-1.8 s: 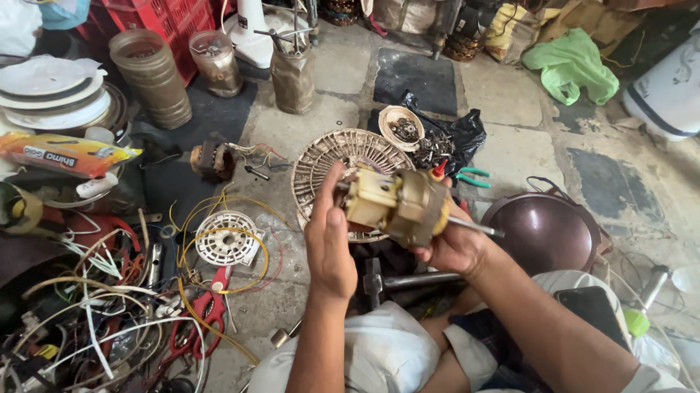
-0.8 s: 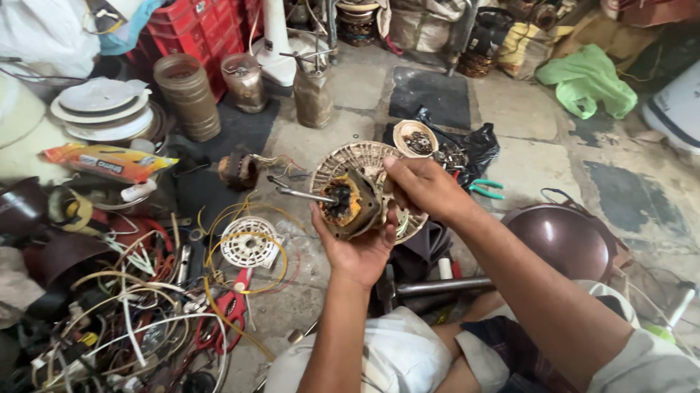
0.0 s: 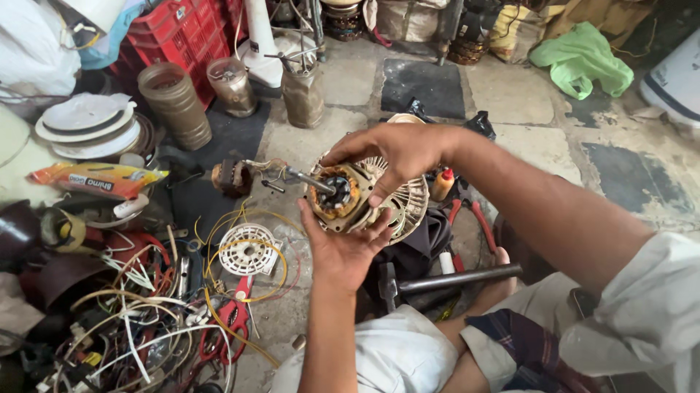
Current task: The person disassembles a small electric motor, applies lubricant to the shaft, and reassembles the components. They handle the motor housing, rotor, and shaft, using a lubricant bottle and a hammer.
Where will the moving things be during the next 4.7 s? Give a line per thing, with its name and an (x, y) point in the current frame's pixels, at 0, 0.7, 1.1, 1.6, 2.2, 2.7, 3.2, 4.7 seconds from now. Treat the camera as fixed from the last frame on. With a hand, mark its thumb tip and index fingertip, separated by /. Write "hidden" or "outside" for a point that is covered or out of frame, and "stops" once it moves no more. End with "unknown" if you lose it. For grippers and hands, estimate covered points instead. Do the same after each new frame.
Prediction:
electric fan motor with shaft: (342, 196) (345, 205) (354, 204) (290, 194) (302, 195) (303, 194) (301, 194) (288, 196)
brass-coloured motor end cap: (395, 215) (395, 215) (395, 215) (395, 215) (422, 197) (415, 194) (411, 194) (396, 211)
left hand: (298, 204)/(356, 189) (300, 220)/(375, 193) (302, 219)/(386, 183) (283, 212)/(277, 181) (301, 207)/(272, 188) (304, 205)/(269, 190) (302, 205)/(263, 193) (293, 197)/(253, 205)
right hand: (377, 207)/(323, 161) (336, 190)/(309, 185) (358, 180)/(310, 192) (376, 224)/(384, 175) (418, 236)/(422, 168) (412, 229)/(421, 168) (409, 227)/(421, 169) (388, 235)/(405, 189)

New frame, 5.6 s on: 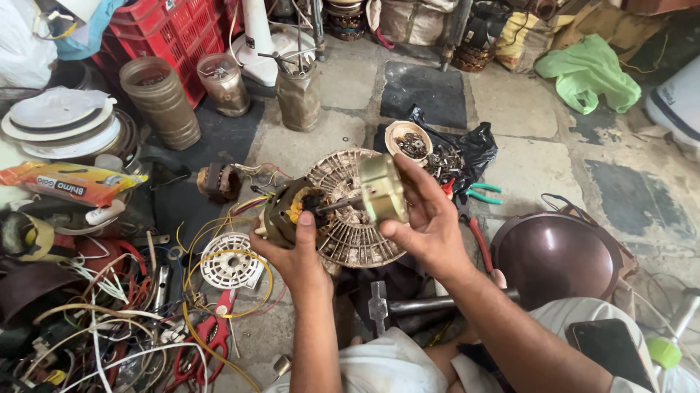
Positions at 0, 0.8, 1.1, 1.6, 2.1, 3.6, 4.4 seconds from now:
electric fan motor with shaft: (293, 211) (309, 211) (313, 211) (311, 212) (294, 214) stops
brass-coloured motor end cap: (382, 191) (371, 206) (375, 209) (372, 207) (433, 180) (393, 219) (393, 219)
oil bottle with red nozzle: (446, 191) (446, 191) (446, 191) (446, 191) hidden (446, 236) (430, 235)
left hand: (305, 217)/(261, 215) (318, 218)/(284, 209) (320, 217)/(291, 208) (319, 217)/(292, 208) (298, 212)/(257, 217) (294, 213)/(260, 218) (291, 215)/(257, 218)
right hand: (386, 230)/(400, 158) (367, 250)/(379, 162) (364, 251)/(371, 167) (360, 250)/(373, 165) (460, 172)/(426, 160) (441, 250)/(454, 219) (426, 251)/(437, 221)

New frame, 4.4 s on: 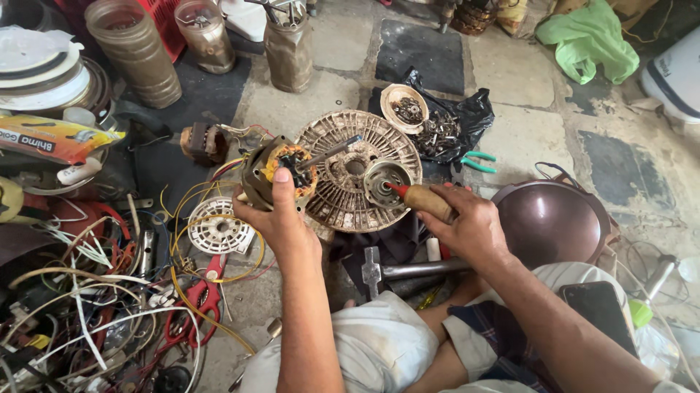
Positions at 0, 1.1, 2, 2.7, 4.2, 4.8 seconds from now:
electric fan motor with shaft: (279, 175) (274, 173) (274, 181) (275, 180) (317, 184) (318, 183)
brass-coloured motor end cap: (386, 183) (386, 183) hidden hidden (386, 185) (454, 176)
oil bottle with red nozzle: (425, 201) (453, 178) (378, 195) (386, 191) (468, 205) (468, 205)
left hand: (280, 175)/(243, 179) (297, 168)/(230, 183) (302, 169)/(237, 192) (303, 169)/(241, 192) (282, 182)/(287, 167) (290, 183)/(281, 169)
right hand: (422, 217)/(435, 186) (444, 194)/(460, 167) (377, 210)/(391, 172) (377, 206)/(390, 169) (413, 187)/(414, 192) (497, 160)/(440, 162)

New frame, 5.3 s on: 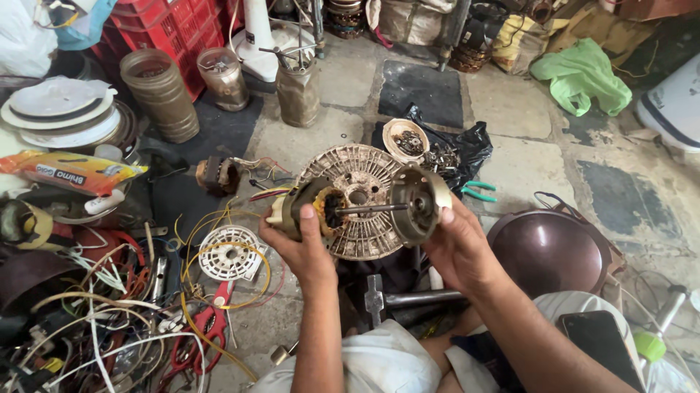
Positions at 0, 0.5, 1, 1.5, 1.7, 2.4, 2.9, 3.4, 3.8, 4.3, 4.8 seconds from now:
electric fan motor with shaft: (311, 211) (309, 211) (327, 222) (330, 222) (333, 221) (329, 222) (330, 226) (320, 231) (314, 224) (315, 224) (331, 210)
brass-coloured motor end cap: (418, 203) (390, 209) (352, 234) (352, 235) (354, 231) (357, 235) (360, 240) (345, 244) (296, 243) (314, 213) (351, 198)
left hand: (305, 211)/(273, 206) (314, 209)/(272, 204) (294, 230)/(298, 200) (293, 235)/(291, 200) (297, 235)/(290, 201) (289, 238)/(280, 203) (304, 256)/(264, 209) (276, 253)/(277, 208) (284, 229)/(313, 200) (266, 231)/(303, 201) (284, 222)/(301, 208)
right hand: (444, 213)/(416, 183) (387, 255)/(402, 172) (361, 284)/(374, 195) (356, 283)/(377, 197) (352, 273)/(378, 199) (368, 276)/(380, 197) (363, 286)/(382, 201) (352, 295)/(372, 206) (358, 284)/(375, 210) (359, 242)/(364, 182) (384, 222)/(356, 169)

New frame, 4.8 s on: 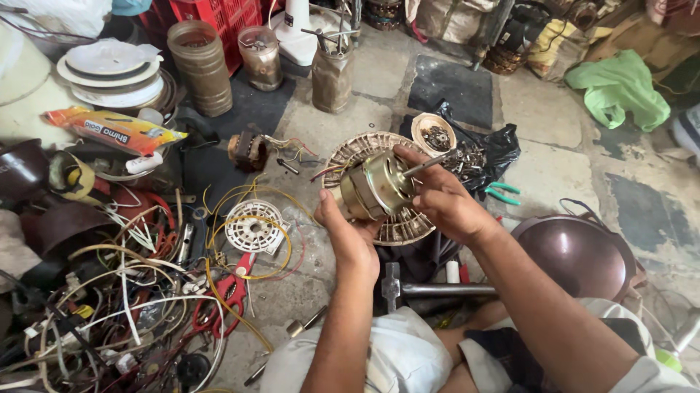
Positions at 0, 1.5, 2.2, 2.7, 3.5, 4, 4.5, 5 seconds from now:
electric fan motor with shaft: (366, 191) (381, 180) (400, 194) (418, 220) (390, 199) (383, 197) (378, 197) (377, 195)
brass-coloured motor end cap: (388, 181) (412, 182) (435, 202) (451, 248) (423, 213) (418, 209) stops
left hand: (320, 197)/(335, 188) (392, 205)/(320, 182) (384, 222)/(385, 179) (412, 250)/(404, 188) (394, 211)/(385, 182) (386, 209)/(375, 183) (380, 206)/(373, 183) (382, 208)/(366, 178)
right hand: (421, 206)/(396, 152) (426, 187)/(394, 175) (404, 243)/(448, 152) (456, 234)/(456, 174) (398, 248)/(439, 155) (411, 251)/(446, 170) (407, 250)/(442, 167) (413, 249)/(435, 172)

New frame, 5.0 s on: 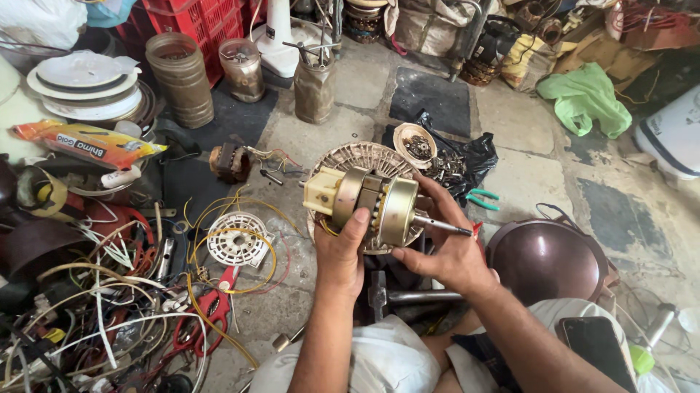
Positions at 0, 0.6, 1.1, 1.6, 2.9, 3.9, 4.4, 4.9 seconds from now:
electric fan motor with shaft: (360, 201) (357, 201) (357, 203) (363, 204) (364, 208) (366, 208) (368, 209) (400, 214)
brass-coloured motor end cap: (399, 212) (395, 212) (398, 214) (397, 215) (392, 219) (392, 215) (391, 214) (424, 232)
left hand: (365, 214)/(349, 185) (353, 213)/(354, 189) (361, 214)/(354, 187) (366, 220)/(365, 193) (338, 211)/(372, 196) (339, 203)/(377, 193) (335, 202)/(378, 193) (376, 210)/(367, 191)
right hand: (397, 255)/(416, 177) (393, 255)/(418, 171) (394, 256)/(413, 174) (397, 260)/(412, 178) (402, 267)/(401, 185) (403, 257)/(396, 181) (407, 262)/(397, 176) (448, 189)/(402, 179)

